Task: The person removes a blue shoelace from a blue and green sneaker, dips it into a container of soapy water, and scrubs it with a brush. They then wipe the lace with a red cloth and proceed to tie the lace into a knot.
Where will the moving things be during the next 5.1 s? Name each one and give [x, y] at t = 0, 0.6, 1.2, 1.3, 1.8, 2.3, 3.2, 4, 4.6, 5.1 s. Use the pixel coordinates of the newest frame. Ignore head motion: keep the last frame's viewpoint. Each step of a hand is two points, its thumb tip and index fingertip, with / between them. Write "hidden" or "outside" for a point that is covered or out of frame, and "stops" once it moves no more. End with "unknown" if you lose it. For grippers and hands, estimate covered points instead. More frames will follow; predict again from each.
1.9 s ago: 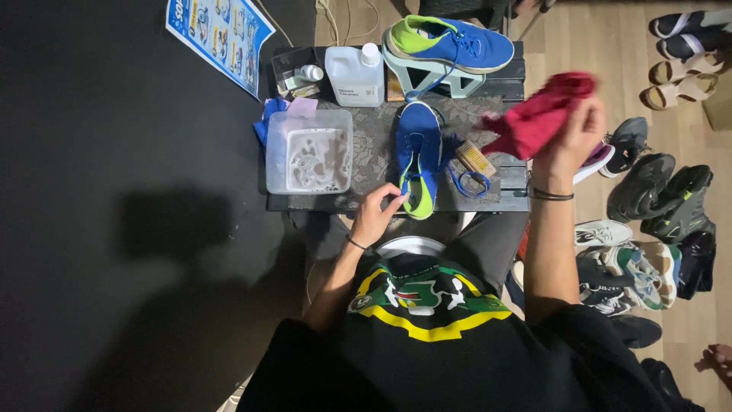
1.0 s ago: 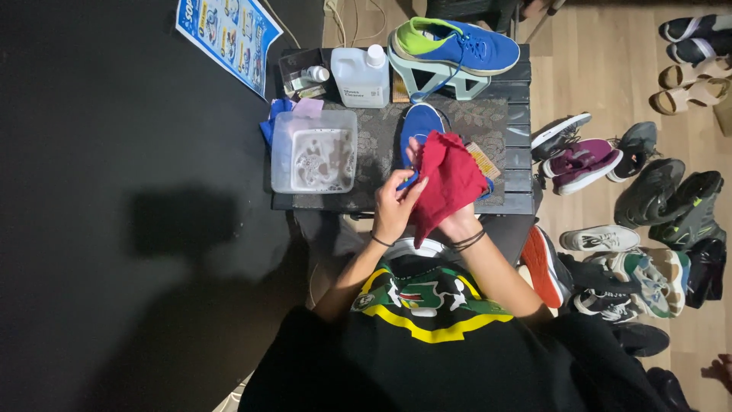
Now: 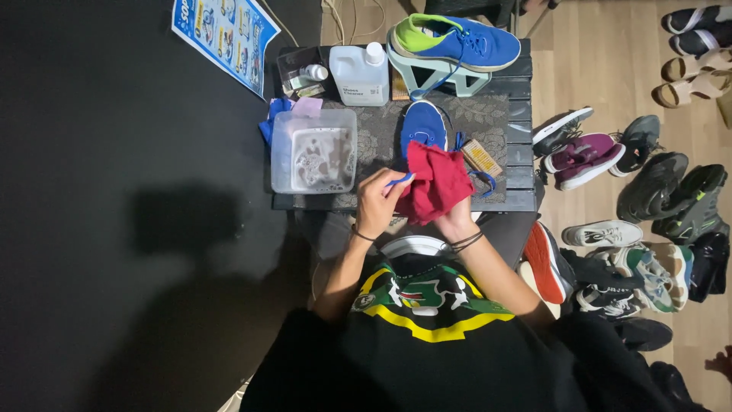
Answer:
red cloth: [436, 182] [480, 170] [443, 199] [436, 202] [431, 208] [430, 205] [427, 195] [424, 202] [420, 205] [427, 205]
blue shoelace: [400, 181] [411, 194] [411, 169] [406, 168] [415, 167] [420, 164] [420, 162] [418, 167] stops
left hand: [409, 180]/[410, 179] [421, 200]/[428, 190] [403, 175]/[412, 160] [403, 174]/[410, 159] [409, 169]/[412, 148] [419, 179]/[421, 153] [425, 179]/[421, 151] [425, 173]/[422, 168] [413, 186]/[419, 178] [420, 179]/[421, 177]
right hand: [460, 159]/[445, 159] [485, 147]/[473, 152] [444, 167]/[434, 176] [437, 170]/[428, 178] [429, 176]/[422, 189] [430, 169]/[421, 175] [438, 168]/[430, 176] [426, 175]/[418, 179] [422, 181]/[413, 184] [424, 183]/[420, 184]

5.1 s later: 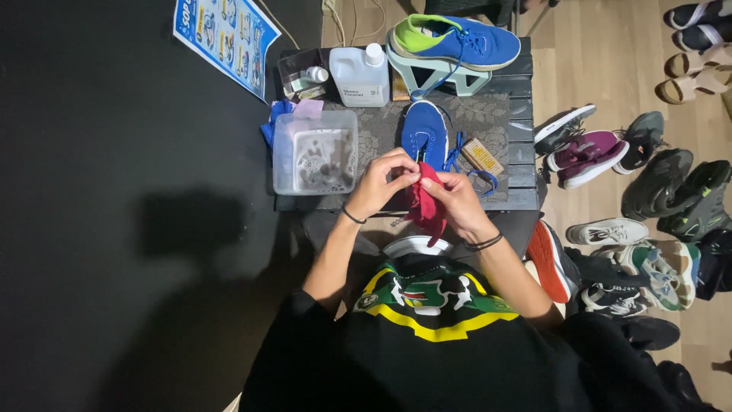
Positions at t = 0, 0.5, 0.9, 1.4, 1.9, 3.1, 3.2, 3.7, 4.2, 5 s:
red cloth: [428, 204] [418, 199] [422, 206] [419, 202] [417, 199] [422, 190] [422, 189] [414, 193] [411, 195] [417, 189]
blue shoelace: [419, 167] [421, 153] [428, 164] [420, 159] [407, 152] [409, 153] [406, 153] [402, 147] [375, 136] [401, 157]
left hand: [419, 178]/[421, 176] [421, 155]/[420, 160] [425, 162]/[429, 168] [414, 154]/[425, 164] [394, 148]/[421, 135] [401, 145]/[422, 137] [402, 144]/[427, 134] [404, 139]/[418, 151] [346, 98]/[378, 102] [399, 154]/[411, 136]
right hand: [424, 182]/[420, 183] [422, 179]/[417, 177] [421, 178]/[418, 178] [413, 177]/[415, 182] [413, 176]/[413, 185] [417, 161]/[418, 172] [417, 158]/[416, 169] [404, 167]/[403, 175] [404, 176]/[406, 185] [410, 159]/[411, 172]

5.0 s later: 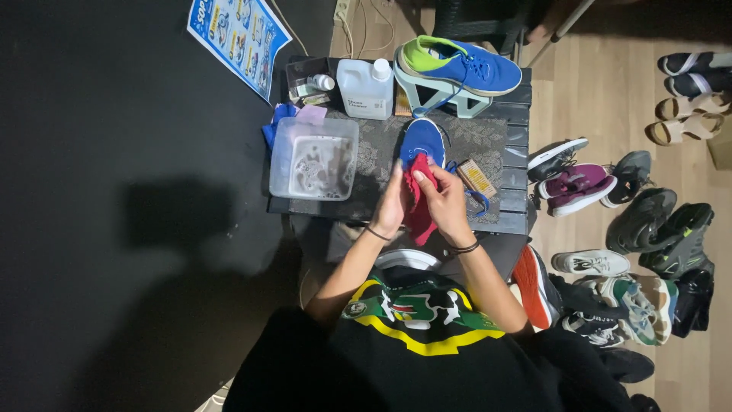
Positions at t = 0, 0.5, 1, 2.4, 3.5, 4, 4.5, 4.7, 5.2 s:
red cloth: [420, 200] [415, 203] [421, 202] [418, 199] [412, 203] [413, 199] [430, 196] [435, 193] [430, 196]
blue shoelace: [406, 167] [402, 149] [381, 123] [401, 142] [406, 163] [393, 158] [383, 135] [399, 141] [428, 168]
left hand: [404, 164]/[417, 148] [398, 123]/[418, 143] [353, 101]/[378, 88] [390, 124]/[411, 139] [405, 153]/[430, 152] [375, 141]/[404, 150] [351, 134]/[323, 91] [412, 156]/[382, 111] [430, 136]/[460, 146]
right hand: [415, 171]/[415, 183] [409, 183]/[410, 195] [423, 174]/[419, 177] [413, 173]/[412, 182] [409, 179]/[409, 190] [410, 174]/[408, 178] [440, 162]/[435, 171] [441, 162]/[437, 170] [438, 161]/[435, 164]

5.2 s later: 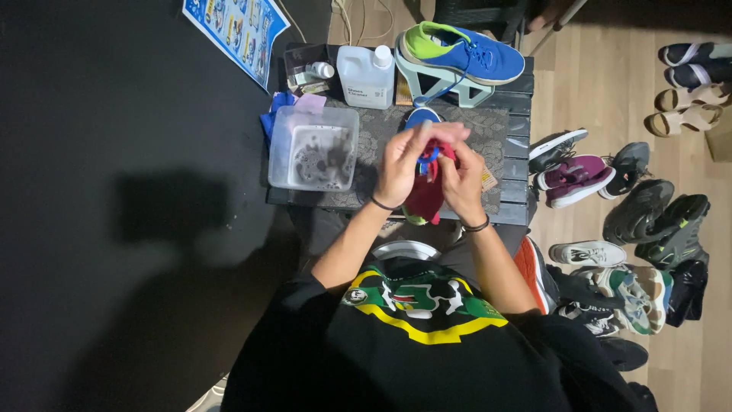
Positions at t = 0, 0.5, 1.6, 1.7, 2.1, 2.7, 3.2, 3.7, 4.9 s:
red cloth: [429, 187] [470, 163] [502, 138] [501, 138] [493, 151] [491, 161] [485, 163] [497, 167] [514, 167]
blue shoelace: [428, 158] [439, 114] [469, 106] [474, 103] [471, 107] [440, 99] [437, 82] [420, 86] [446, 154]
left hand: [430, 123]/[460, 134] [370, 69]/[403, 97] [479, 122]/[465, 122] [477, 118]/[475, 117] [482, 106]/[496, 110] [440, 72]/[447, 107] [414, 41]/[430, 63] [393, 30]/[410, 41] [452, 167]/[463, 156]
right hand: [437, 152]/[434, 155] [481, 147]/[472, 138] [496, 110]/[488, 105] [501, 108]/[494, 98] [501, 114]/[492, 114] [492, 140]/[481, 134] [487, 142]/[482, 135] [484, 149]/[480, 146] [495, 142]/[489, 156]

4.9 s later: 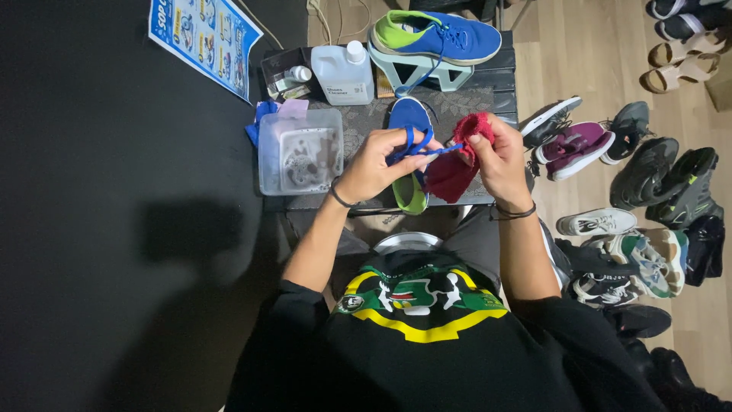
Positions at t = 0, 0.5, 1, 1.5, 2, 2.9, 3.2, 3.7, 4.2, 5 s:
red cloth: [457, 160] [453, 150] [401, 137] stops
blue shoelace: [421, 147] [416, 145] [402, 144] [398, 150] [400, 148] [395, 155] [413, 153] [411, 154] [416, 167] [410, 174]
left hand: [426, 159]/[436, 148] [425, 160]/[435, 149] [414, 157]/[420, 143] [409, 157]/[412, 145] [411, 157]/[412, 142] [399, 152]/[410, 135] [406, 157]/[413, 142] [406, 153]/[408, 136] [408, 183]/[413, 167] [398, 183]/[405, 171]
right hand: [470, 128]/[466, 143] [471, 114]/[462, 127] [460, 119]/[454, 101] [426, 149]/[418, 145] [423, 149]/[421, 146] [425, 148]/[416, 146] [425, 149]/[419, 145] [421, 150]/[416, 149] [422, 166]/[418, 169] [419, 172]/[419, 172]

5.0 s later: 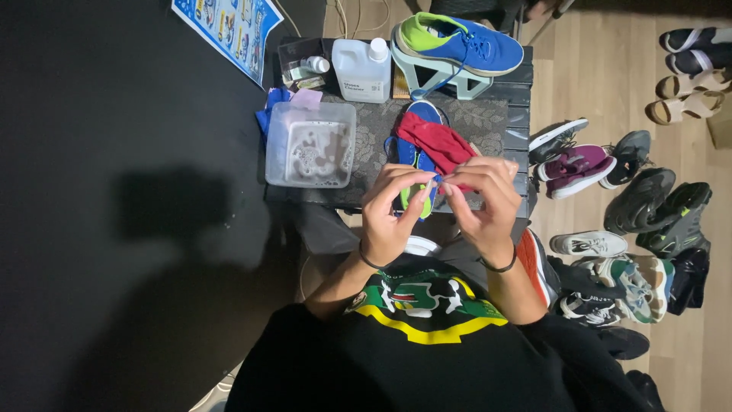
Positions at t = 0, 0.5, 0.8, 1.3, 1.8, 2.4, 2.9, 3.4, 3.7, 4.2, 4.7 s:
blue shoelace: [438, 180] [441, 178] [438, 180] [440, 183] [439, 178] [433, 175] [433, 173] [424, 178] [419, 179] [395, 194] [385, 207]
left hand: [426, 187]/[435, 176] [432, 190]/[440, 177] [434, 190]/[437, 171] [433, 198]/[439, 182] [429, 191]/[435, 177] [428, 187]/[431, 175] [428, 185]/[431, 172] [424, 182]/[426, 173] [416, 185]/[419, 176] [393, 204]/[393, 194] [379, 215]/[380, 205]
right hand: [447, 178]/[446, 178] [449, 173]/[451, 174] [449, 178]/[449, 179] [449, 177]/[448, 176] [447, 178]/[451, 177] [439, 180]/[435, 176] [438, 172]/[439, 171] [431, 177]/[427, 174] [425, 179]/[422, 178] [399, 199]/[395, 196] [386, 208]/[384, 204]

